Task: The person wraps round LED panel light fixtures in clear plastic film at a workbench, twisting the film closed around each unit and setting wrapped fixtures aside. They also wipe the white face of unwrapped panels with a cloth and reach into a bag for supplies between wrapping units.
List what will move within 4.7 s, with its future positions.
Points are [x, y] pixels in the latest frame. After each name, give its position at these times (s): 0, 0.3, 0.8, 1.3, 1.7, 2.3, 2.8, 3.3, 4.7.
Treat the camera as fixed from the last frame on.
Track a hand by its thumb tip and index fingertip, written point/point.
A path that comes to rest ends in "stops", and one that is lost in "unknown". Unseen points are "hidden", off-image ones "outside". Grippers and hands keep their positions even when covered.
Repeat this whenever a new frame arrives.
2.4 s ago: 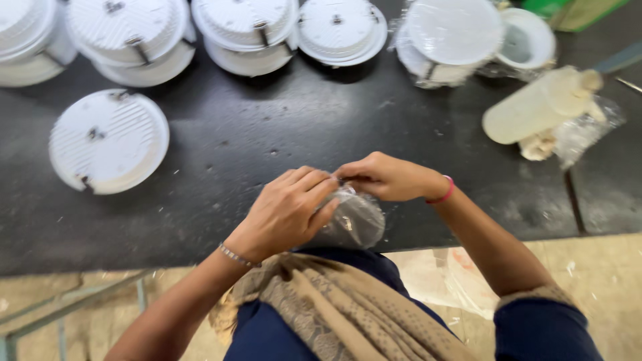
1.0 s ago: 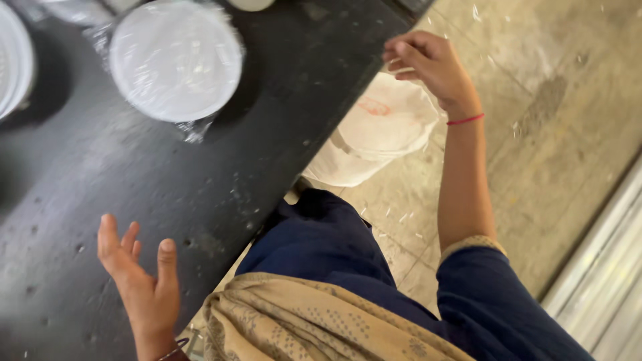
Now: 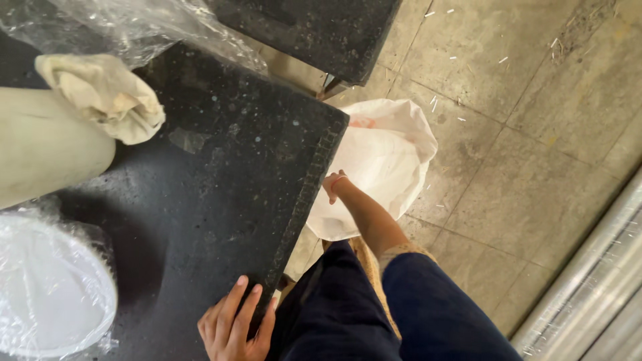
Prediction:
clear plastic bag: hidden hidden [466, 242] outside outside outside outside outside outside
left hand: [270, 297]/[256, 285] [273, 298]/[258, 282] [268, 343]/[227, 286] outside outside outside outside outside outside
right hand: [330, 208]/[324, 189] [343, 160]/[347, 150] [517, 230]/[503, 177] outside outside outside outside outside outside

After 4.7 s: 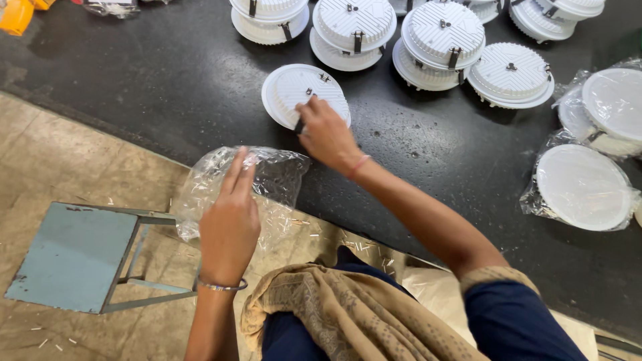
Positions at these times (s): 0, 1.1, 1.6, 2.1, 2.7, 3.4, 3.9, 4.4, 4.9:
round white LED panel light: [304, 97] [507, 238] [477, 197] [473, 181] [441, 184] [465, 187] [452, 225] [462, 227] [467, 228]
clear plastic bag: [244, 191] [430, 200] [517, 219] [486, 209] [457, 221] [492, 167] [469, 198] stops
left hand: [248, 196]/[252, 158] [509, 245]/[529, 208] [555, 292]/[597, 261] [454, 216]/[462, 183] [468, 212]/[488, 198] [479, 151]/[470, 134] [452, 143]/[445, 138] [470, 200]/[470, 181] [480, 196]/[480, 186]
right hand: [306, 133]/[301, 107] [567, 277]/[547, 260] [521, 241]/[517, 226] [495, 216]/[490, 207] [513, 257]/[503, 244] [504, 233]/[507, 198] [492, 209]/[478, 195] [509, 208]/[494, 190] [559, 184]/[541, 174]

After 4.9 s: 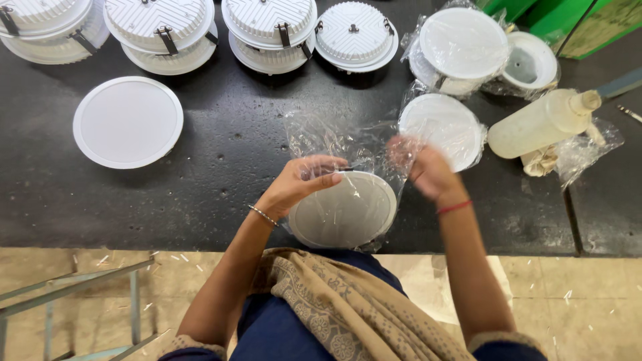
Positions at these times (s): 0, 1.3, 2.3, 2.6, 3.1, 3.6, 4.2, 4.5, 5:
round white LED panel light: [342, 210] [357, 217] [350, 219] [352, 218] [363, 217] [395, 157] [440, 128] [446, 130] [446, 130]
clear plastic bag: [343, 175] [364, 195] [355, 201] [356, 210] [367, 211] [400, 164] [433, 133] [442, 132] [442, 132]
left hand: [339, 178]/[344, 164] [351, 166]/[350, 149] [360, 178]/[371, 143] [346, 180]/[362, 179] [360, 190]/[365, 179] [321, 164]/[307, 124] [329, 181]/[320, 147] [380, 205]/[382, 174] [448, 257]/[462, 235]
right hand: [415, 138]/[402, 132] [360, 185]/[350, 169] [362, 181]/[358, 172] [366, 179]/[363, 175] [375, 182]/[364, 178] [431, 186]/[427, 151] [417, 172]/[430, 150] [535, 245]/[540, 238] [447, 276]/[449, 279]

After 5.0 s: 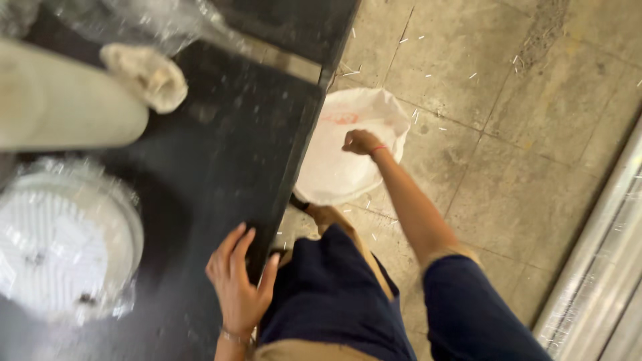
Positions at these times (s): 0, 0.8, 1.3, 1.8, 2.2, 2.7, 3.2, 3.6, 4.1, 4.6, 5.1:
clear plastic bag: hidden hidden [353, 251] outside outside outside outside outside outside outside outside
left hand: [273, 258]/[250, 234] [261, 265]/[255, 257] [304, 310]/[230, 276] outside outside outside outside outside outside outside outside
right hand: [336, 151]/[343, 146] [345, 152]/[347, 147] [408, 225]/[405, 217] outside/[102, 348] outside [68, 359]/[77, 341] outside outside outside outside outside

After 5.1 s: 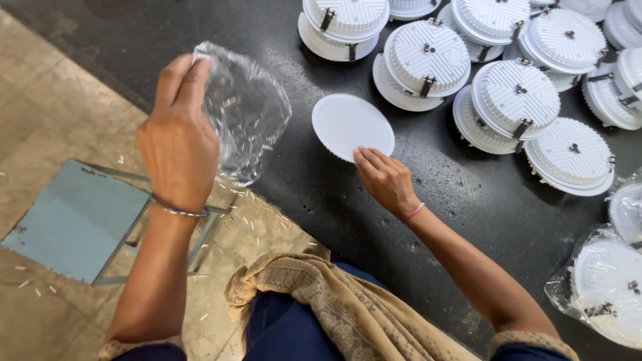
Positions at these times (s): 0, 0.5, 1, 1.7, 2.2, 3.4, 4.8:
round white LED panel light: [353, 128] [440, 211] [459, 250] [460, 246] [463, 236] [464, 294] [472, 313]
clear plastic bag: [241, 112] [298, 136] [376, 188] [472, 252] [473, 266] [491, 269] [484, 299]
left hand: [191, 101]/[205, 65] [335, 141]/[362, 108] [445, 235]/[463, 206] [538, 338]/[573, 315] [416, 261]/[465, 228] [466, 254]/[466, 248] [512, 280]/[501, 268]
right hand: [362, 164]/[360, 152] [499, 226]/[488, 218] [508, 285]/[495, 273] [500, 288]/[501, 276] [489, 279]/[501, 264] [500, 279]/[482, 261] [483, 278]/[484, 273]

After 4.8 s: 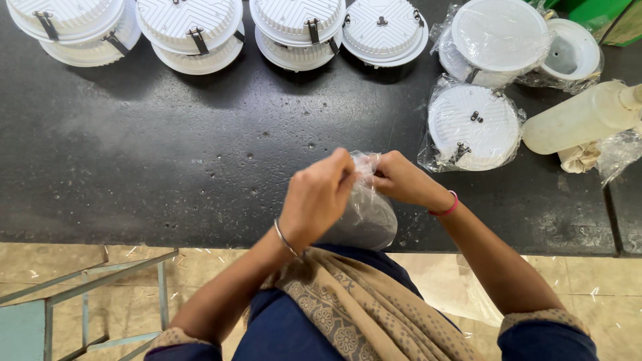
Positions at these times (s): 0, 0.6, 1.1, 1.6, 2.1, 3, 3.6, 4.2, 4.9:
round white LED panel light: [357, 219] [348, 213] [358, 218] [404, 151] [499, 91] [504, 26] stops
clear plastic bag: [363, 201] [351, 206] [358, 211] [403, 151] [498, 91] [502, 24] stops
round white LED panel light: [384, 28] [384, 28] [384, 28] [384, 28] [384, 28] [384, 28] [384, 28] [383, 27] [348, 156]
left hand: [362, 174]/[349, 168] [333, 182]/[351, 177] [336, 188]/[343, 177] [316, 168]/[297, 120] [310, 170]/[294, 131] [263, 178]/[240, 148] [269, 183]/[249, 155] [268, 181]/[251, 155] [308, 161]/[300, 145]
right hand: [363, 181]/[365, 175] [361, 176]/[357, 174] [354, 186]/[343, 173] [459, 141]/[450, 141] [554, 110]/[550, 104] [483, 67]/[487, 41] [423, 45]/[427, 47] [406, 54]/[417, 47] [394, 178]/[394, 164]

